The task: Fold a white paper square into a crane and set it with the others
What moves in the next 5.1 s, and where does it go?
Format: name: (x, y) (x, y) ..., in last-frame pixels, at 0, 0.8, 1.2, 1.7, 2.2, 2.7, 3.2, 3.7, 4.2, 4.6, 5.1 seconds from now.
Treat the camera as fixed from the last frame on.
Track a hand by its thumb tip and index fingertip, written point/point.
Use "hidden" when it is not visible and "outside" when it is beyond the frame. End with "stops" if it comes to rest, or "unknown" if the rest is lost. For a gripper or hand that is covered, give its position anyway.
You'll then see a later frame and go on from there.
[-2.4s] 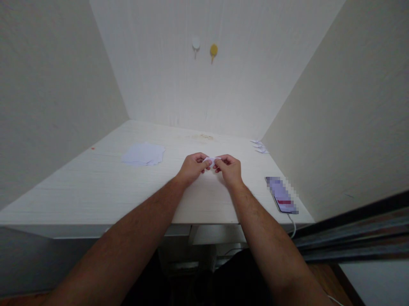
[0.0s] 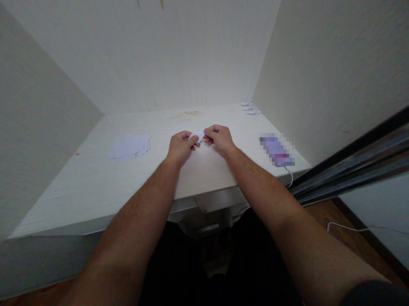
folded white paper crane: (199, 135) (199, 139) (200, 140) (201, 141) (199, 140) (198, 137) (200, 139) (199, 139) (199, 141) (198, 144) (198, 146)
right hand: (201, 128)/(205, 134) (198, 133)/(204, 137) (201, 135)/(207, 139) (198, 138)/(205, 141) (199, 138)/(206, 142) (199, 137)/(205, 140) (199, 138)/(205, 142) (197, 143)/(204, 145) (197, 144)/(204, 146) (197, 142)/(205, 146) (198, 140)/(203, 142)

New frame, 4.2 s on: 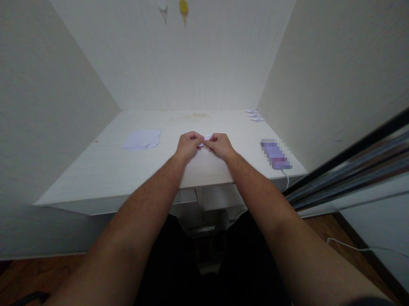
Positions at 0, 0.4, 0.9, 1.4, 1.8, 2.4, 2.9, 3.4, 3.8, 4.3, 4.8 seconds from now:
right hand: (203, 142)/(209, 145) (203, 141)/(209, 145) (204, 139)/(208, 141) (206, 137)/(209, 140) (206, 136)/(210, 139) (208, 135)/(210, 139) (208, 135)/(211, 140) (206, 136)/(210, 128) (207, 138)/(210, 129) (205, 140)/(206, 135) (204, 140)/(207, 137)

